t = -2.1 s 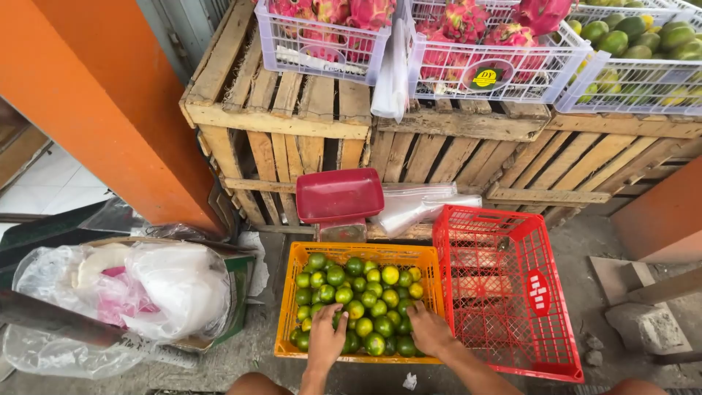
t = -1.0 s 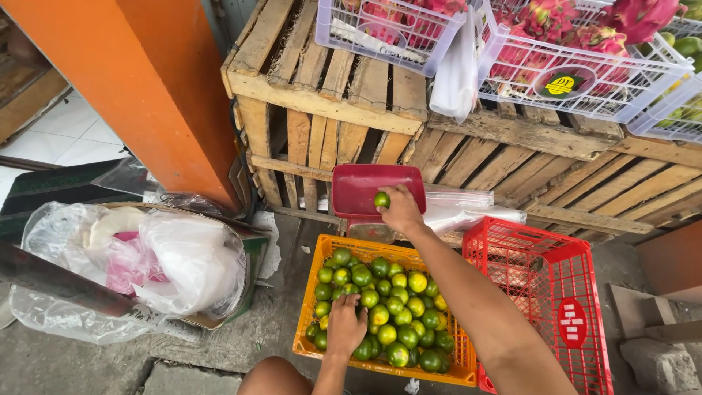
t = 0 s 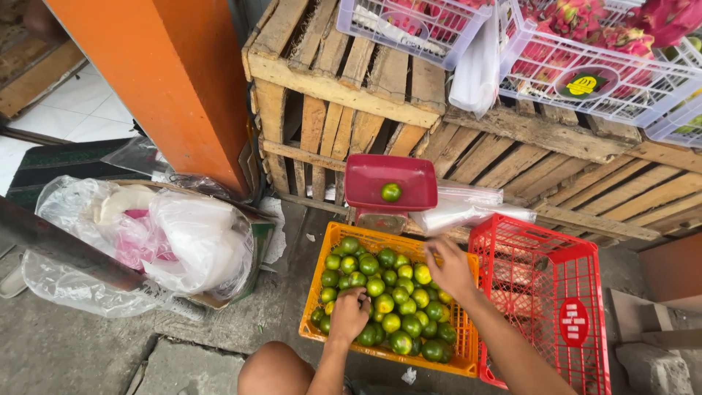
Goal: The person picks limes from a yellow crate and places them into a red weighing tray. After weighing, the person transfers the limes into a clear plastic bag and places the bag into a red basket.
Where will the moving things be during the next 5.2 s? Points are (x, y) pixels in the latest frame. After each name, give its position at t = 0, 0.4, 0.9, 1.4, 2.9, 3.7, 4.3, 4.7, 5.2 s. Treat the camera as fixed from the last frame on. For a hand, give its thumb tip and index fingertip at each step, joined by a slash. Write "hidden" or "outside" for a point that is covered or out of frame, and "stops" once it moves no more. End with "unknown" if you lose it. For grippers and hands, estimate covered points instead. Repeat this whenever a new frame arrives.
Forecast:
dark green lime: hidden hidden hidden hidden (419, 188) (411, 196) (410, 198) (410, 208) (410, 208)
left hand: (369, 300)/(366, 289) (369, 313)/(364, 296) (381, 336)/(370, 301) (373, 321)/(360, 305) (368, 305)/(356, 287) (363, 305)/(351, 288) (364, 306)/(352, 288) (362, 305)/(350, 286) (359, 300)/(354, 284)
right hand: (428, 251)/(423, 248) (448, 351)/(446, 328) (444, 360)/(437, 342) (443, 361)/(432, 334) (409, 191)/(419, 176) (404, 212)/(408, 206) (404, 210)/(406, 212) (402, 217)/(407, 205) (398, 315)/(391, 286)

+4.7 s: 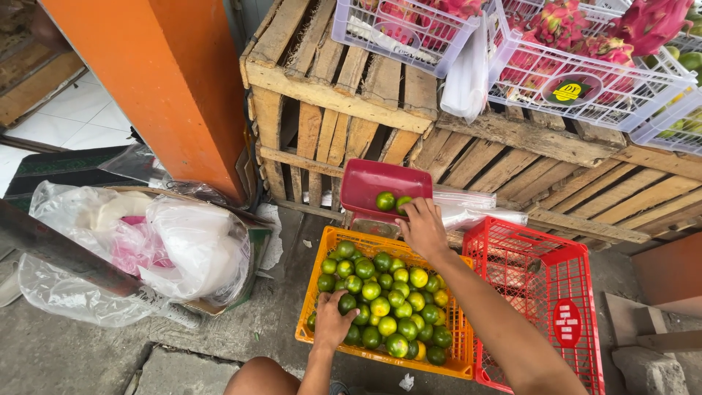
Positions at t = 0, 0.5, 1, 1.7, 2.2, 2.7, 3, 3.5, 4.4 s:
red weighing scale with tray: (384, 196) (384, 196) (384, 196) (386, 197) (384, 197) (387, 192) (388, 186) (387, 185) (389, 177)
green lime: (385, 202) (385, 202) (385, 202) (386, 204) (384, 203) (385, 198) (387, 189) (385, 188) (387, 172)
dark green lime: (404, 204) (404, 204) (404, 204) (407, 206) (404, 201) (406, 201) (406, 192) (405, 190) (408, 175)
left hand: (359, 309)/(346, 290) (355, 304)/(350, 288) (361, 237)/(331, 218) (381, 229)/(356, 205) (386, 229)/(348, 211) (389, 220)/(353, 205) (390, 218)/(355, 204) (388, 220)/(358, 200) (354, 166)/(345, 159)
right hand: (397, 221)/(401, 210) (394, 318)/(387, 289) (395, 258)/(411, 239) (421, 219)/(422, 212) (418, 218)/(417, 218) (420, 213)/(418, 213) (425, 202)/(422, 203) (426, 196)/(422, 201) (432, 179)/(428, 188)

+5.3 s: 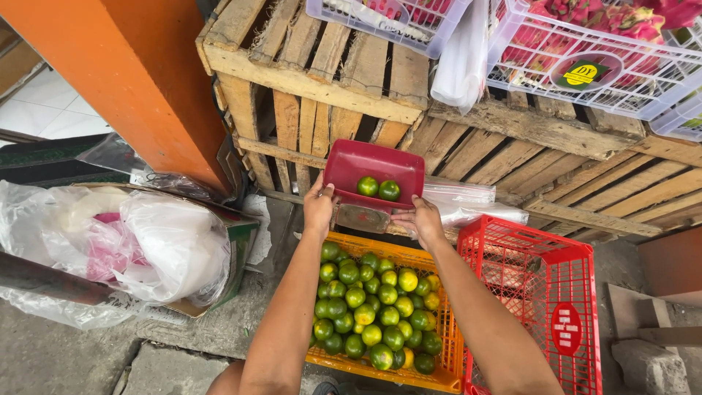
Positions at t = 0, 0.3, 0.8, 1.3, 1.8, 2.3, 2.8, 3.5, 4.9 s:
yellow-green lime: hidden hidden hidden hidden hidden (391, 260) (386, 167) (374, 171) (374, 171)
left hand: (331, 184)/(325, 170) (330, 188)/(318, 174) (335, 240)/(335, 209) (359, 352)/(360, 322) (344, 307)/(356, 296) (340, 302)/(346, 291) (345, 299)/(349, 287) (357, 323)/(354, 301) (332, 290)/(320, 281)
right hand: (416, 196)/(411, 200) (414, 191)/(422, 194) (417, 257)/(418, 238) (384, 338)/(389, 309) (368, 338)/(373, 310) (383, 269)/(389, 247) (398, 179)/(398, 167) (400, 332)/(396, 315) (407, 191)/(417, 167)

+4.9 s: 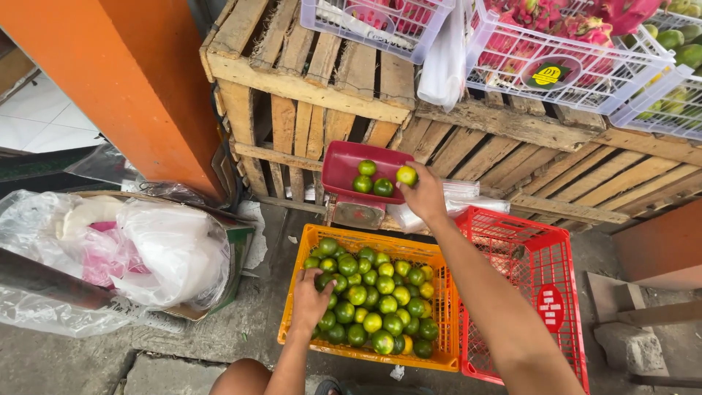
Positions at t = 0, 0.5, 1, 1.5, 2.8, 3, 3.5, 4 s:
green and yellow lime: (407, 176) (385, 169) stops
green lime: hidden hidden hidden hidden (418, 302) (410, 259) (369, 172) (348, 168)
left hand: (332, 281)/(320, 274) (331, 284)/(321, 264) (352, 280)/(339, 266) (357, 306)/(355, 288) (338, 299)/(337, 283) (341, 306)/(337, 283) stops
right hand: (400, 184)/(407, 162) (413, 204)/(406, 194) (383, 325)/(376, 312) (373, 347)/(381, 329) (401, 309)/(413, 296) (398, 264)/(413, 251) (364, 187)/(371, 161) (392, 234)/(388, 234)

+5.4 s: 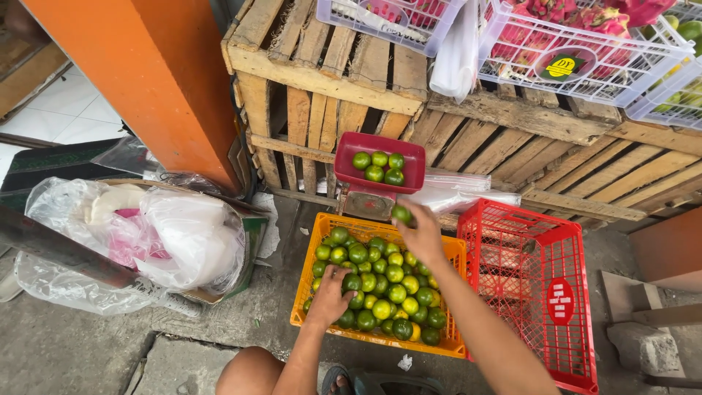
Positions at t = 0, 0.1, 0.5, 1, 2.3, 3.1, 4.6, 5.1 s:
green lime: (403, 214) (399, 186) (419, 163) (364, 163) (354, 173) stops
left hand: (356, 292)/(351, 270) (355, 289)/(350, 272) (357, 292)/(352, 270) (359, 290)/(353, 270) (369, 302)/(355, 270) (363, 294)/(347, 264) stops
right hand: (396, 223)/(396, 200) (395, 195)/(397, 171) (420, 175)/(418, 149) (371, 169)/(367, 150) (407, 319)/(404, 314) (403, 321)/(401, 320) (372, 178)/(372, 175) (372, 181)/(375, 174)

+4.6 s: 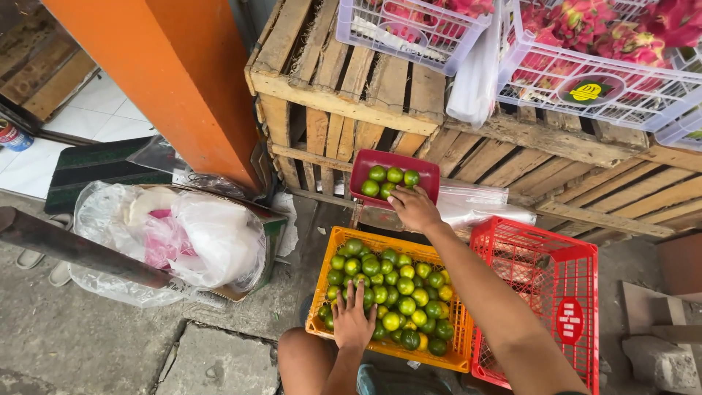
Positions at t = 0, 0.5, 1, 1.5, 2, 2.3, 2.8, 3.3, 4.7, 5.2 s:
clear plastic zip bag: hidden hidden (465, 206) (464, 206) (475, 209) (479, 208) (525, 243) (511, 287) (508, 317) (579, 308)
left hand: (376, 305)/(361, 280) (377, 305)/(362, 280) (378, 306)/(361, 281) (378, 306)/(362, 280) (378, 307)/(362, 281) (378, 307)/(361, 281) (376, 306)/(355, 283) (482, 282)/(484, 283) (458, 300)/(461, 306) (460, 265)/(428, 231)
right hand: (389, 197)/(389, 191) (389, 200)/(392, 190) (480, 196)/(478, 189) (475, 218)/(474, 207) (491, 202)/(487, 201) (515, 196)/(508, 191) (586, 215)/(582, 212) (554, 266)/(544, 254) (584, 304)/(577, 298) (614, 322)/(618, 314)

